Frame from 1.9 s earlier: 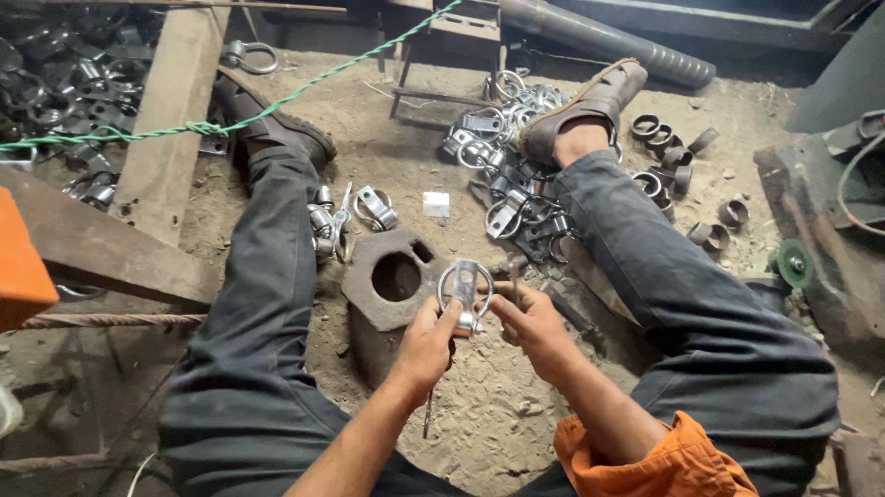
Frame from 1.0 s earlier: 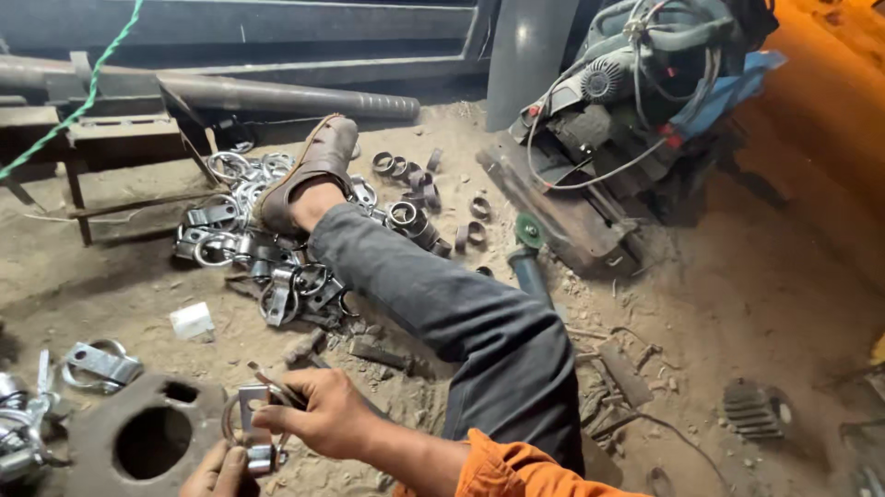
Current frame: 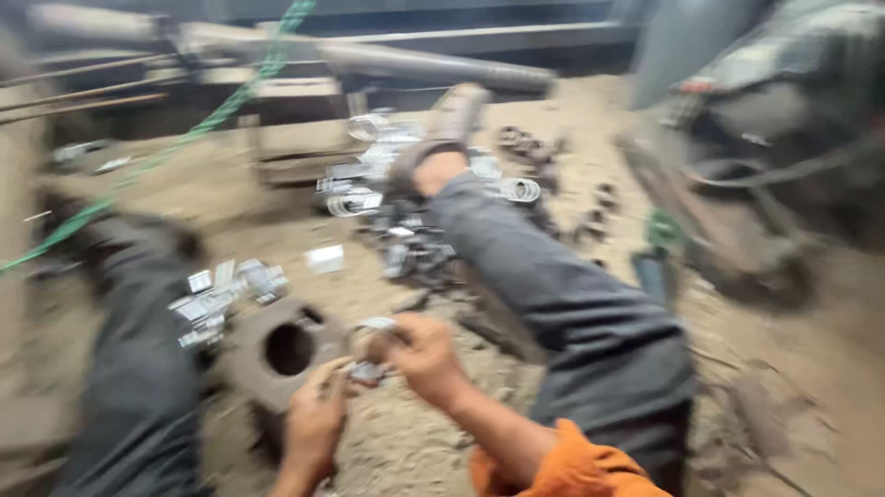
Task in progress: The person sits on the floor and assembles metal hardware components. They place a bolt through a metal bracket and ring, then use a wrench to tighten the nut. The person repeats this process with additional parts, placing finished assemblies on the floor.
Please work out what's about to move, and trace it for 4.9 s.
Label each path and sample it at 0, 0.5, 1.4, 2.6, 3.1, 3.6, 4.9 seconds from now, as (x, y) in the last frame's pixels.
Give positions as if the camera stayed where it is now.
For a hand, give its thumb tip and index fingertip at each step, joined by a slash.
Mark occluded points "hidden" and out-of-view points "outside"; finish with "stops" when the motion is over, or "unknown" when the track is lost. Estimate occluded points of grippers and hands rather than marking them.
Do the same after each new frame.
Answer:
steel ring and bracket assembly: (371, 348) (358, 352) (361, 390) (399, 491) (380, 426) (428, 197) hidden
silver open-end wrench: (401, 315) (412, 308) (420, 320) (483, 367) (408, 345) (487, 164) (402, 365)
dark open-end wrench: hidden hidden outside outside hidden hidden (334, 411)
left hand: (344, 376)/(350, 364) (336, 394)/(351, 385) (335, 438)/(349, 429) outside (337, 451)/(342, 442) (320, 393)/(321, 390) (358, 394)/(362, 389)
right hand: (371, 341)/(375, 346) (382, 321)/(375, 339) (392, 353)/(385, 371) (472, 458)/(442, 483) (401, 437)/(404, 448) (453, 175)/(454, 169) (392, 379)/(394, 359)

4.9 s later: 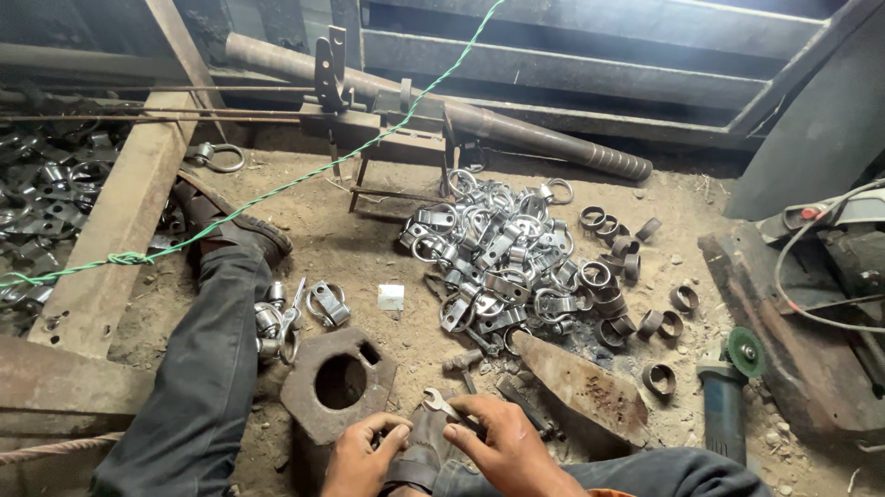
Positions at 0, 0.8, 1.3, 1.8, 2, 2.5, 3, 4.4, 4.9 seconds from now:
steel ring and bracket assembly: (290, 320) (290, 320) (290, 320) (290, 320) (290, 320) (290, 320) (299, 305) (420, 473) (381, 415)
silver open-end wrench: (451, 413) (466, 390) (450, 385) (443, 376) stops
dark open-end wrench: (376, 440) (376, 447) (372, 444) (357, 431) (383, 463) (414, 406) (426, 399) (421, 423) (414, 424)
left hand: (403, 430)/(407, 425) (405, 435)/(411, 429) (403, 431)/(409, 427) (385, 414)/(392, 405) (350, 403)/(375, 391) (303, 345)/(292, 334) (291, 324)/(287, 318) (403, 431)/(426, 425) (358, 402)/(381, 414)
right hand: (448, 432)/(452, 410) (445, 419)/(454, 370) (438, 419)/(440, 392) (433, 438)/(429, 409) (406, 484)/(396, 461) (426, 433)/(422, 449) (435, 426)/(428, 441) (410, 461)/(409, 423) (427, 436)/(424, 435)

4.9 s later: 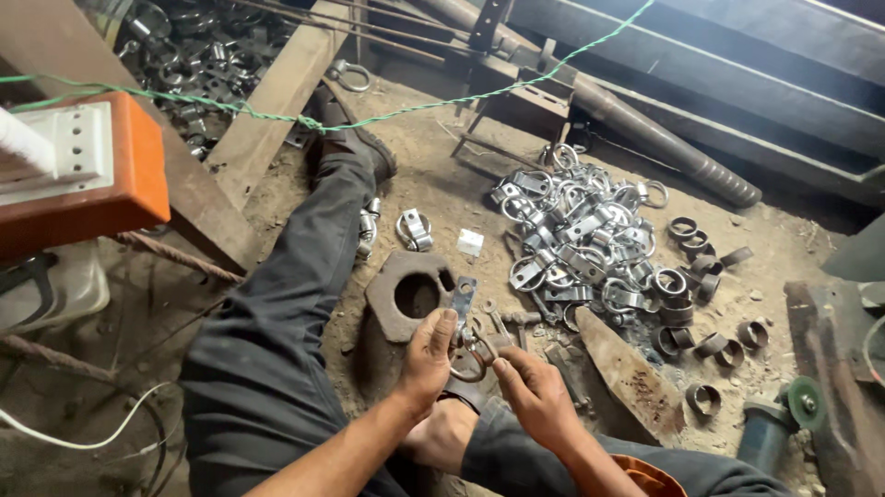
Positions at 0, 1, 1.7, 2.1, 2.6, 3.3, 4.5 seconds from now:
steel ring and bracket assembly: (465, 333) (466, 345) (462, 357) (456, 331) (458, 334) (457, 350) (489, 425)
dark open-end wrench: (488, 351) (490, 364) (512, 346) (476, 381) (475, 390) (478, 383) hidden
left hand: (449, 315)/(462, 333) (444, 317)/(454, 344) (449, 322)/(457, 355) (454, 326)/(460, 337) (455, 339)/(461, 345) (430, 332)/(450, 353) (489, 389)/(479, 419)
right hand: (500, 363)/(493, 363) (497, 377)/(497, 360) (523, 355)/(532, 341) (485, 405)/(471, 424) (484, 407)/(471, 432) (480, 400)/(488, 433) (529, 402)/(553, 395)

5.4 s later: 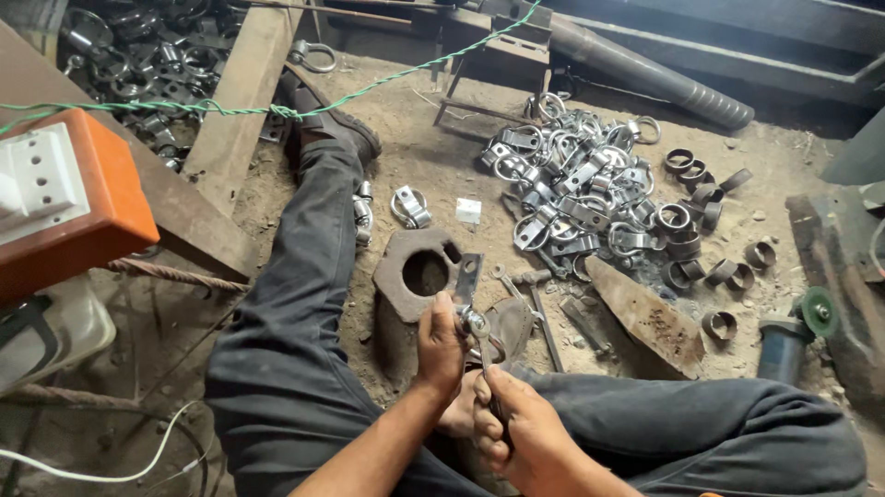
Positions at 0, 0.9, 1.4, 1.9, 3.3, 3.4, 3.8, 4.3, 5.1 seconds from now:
steel ring and bracket assembly: (469, 312) (486, 343) (470, 309) (484, 335) (483, 312) stops
dark open-end wrench: (485, 356) (521, 310) (483, 349) (529, 321) (511, 300) (514, 295) (517, 292) stops
left hand: (438, 295)/(461, 313) (476, 316)/(483, 347) (442, 294)/(464, 320) (477, 307)/(485, 330) (479, 299)/(488, 307) (480, 300)/(488, 307) stops
right hand: (493, 366)/(487, 397) (556, 327)/(556, 325) (493, 363)/(488, 393) (548, 325)/(546, 326) (503, 320)/(499, 318) (505, 319)/(501, 312) (511, 316)/(505, 308) stops

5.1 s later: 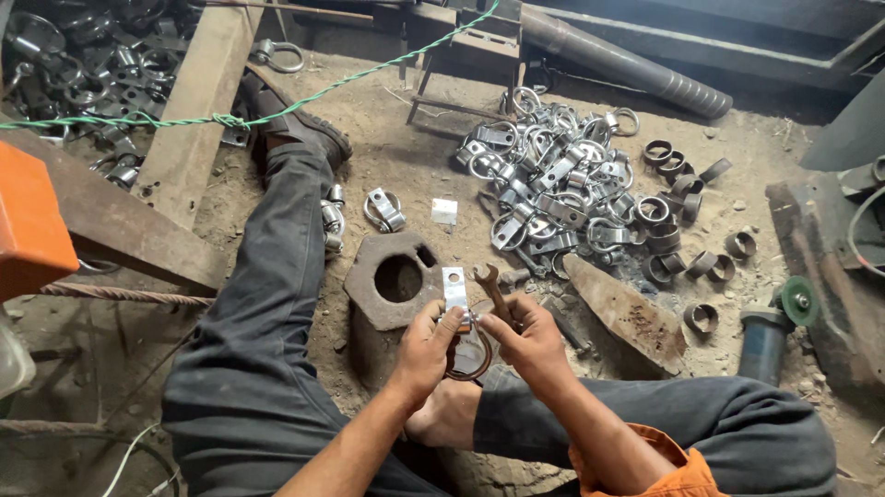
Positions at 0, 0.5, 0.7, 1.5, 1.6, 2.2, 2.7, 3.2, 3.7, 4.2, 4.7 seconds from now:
steel ring and bracket assembly: (460, 320) (459, 319) (460, 318) (461, 318) (459, 318) (457, 317) (456, 314) (455, 308) (454, 301) stops
left hand: (458, 308)/(469, 314) (456, 308)/(467, 314) (457, 307)/(467, 314) (458, 307)/(468, 314) (455, 308)/(467, 312) (454, 305)/(465, 312) (450, 304)/(464, 304) (436, 303)/(455, 297) (451, 308)/(458, 293) (454, 305)/(467, 300) (459, 313)/(461, 292)

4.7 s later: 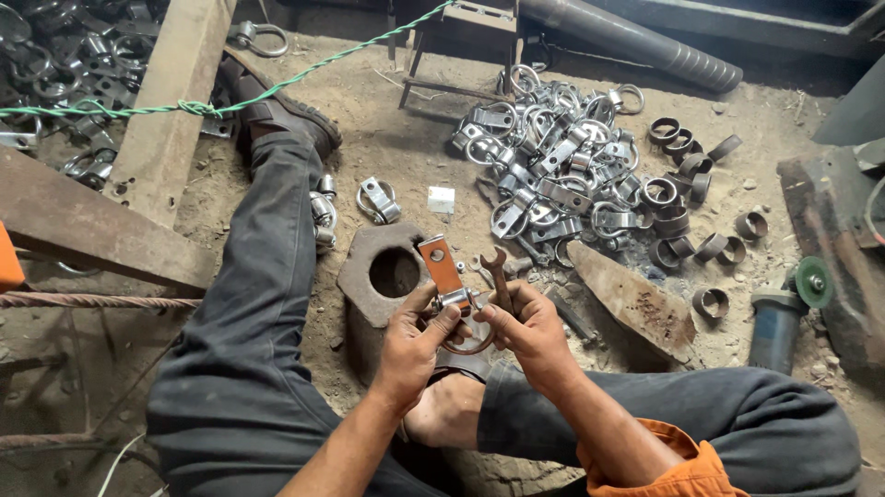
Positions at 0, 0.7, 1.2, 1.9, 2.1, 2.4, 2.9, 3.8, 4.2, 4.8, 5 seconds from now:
steel ring and bracket assembly: (452, 295) (452, 298) (460, 308) (486, 321) (487, 317) (485, 315) (487, 315) (471, 322) (477, 325) (480, 318) (478, 314)
dark open-end wrench: (501, 283) (508, 276) (510, 277) (552, 269) (545, 271) (540, 270) (543, 273) (525, 278) (528, 275) (541, 267) (540, 264)
left hand: (457, 310)/(459, 287) (446, 301)/(463, 293) (434, 298)/(474, 315) (475, 331)/(477, 315) (471, 326)/(472, 316) (470, 319)/(464, 312) (467, 319)/(466, 302) (455, 310)/(452, 317) (458, 314)/(455, 313) (458, 306)/(455, 303) (457, 293)/(449, 296)
right hand: (488, 308)/(488, 302) (485, 308)/(489, 297) (495, 301)/(494, 297) (520, 289)/(528, 271) (516, 293)/(521, 276) (514, 292)/(515, 286) (514, 288)/(517, 281) (500, 300)/(501, 295) (507, 299)/(507, 291) (515, 288)/(515, 281) (517, 288)/(517, 283)

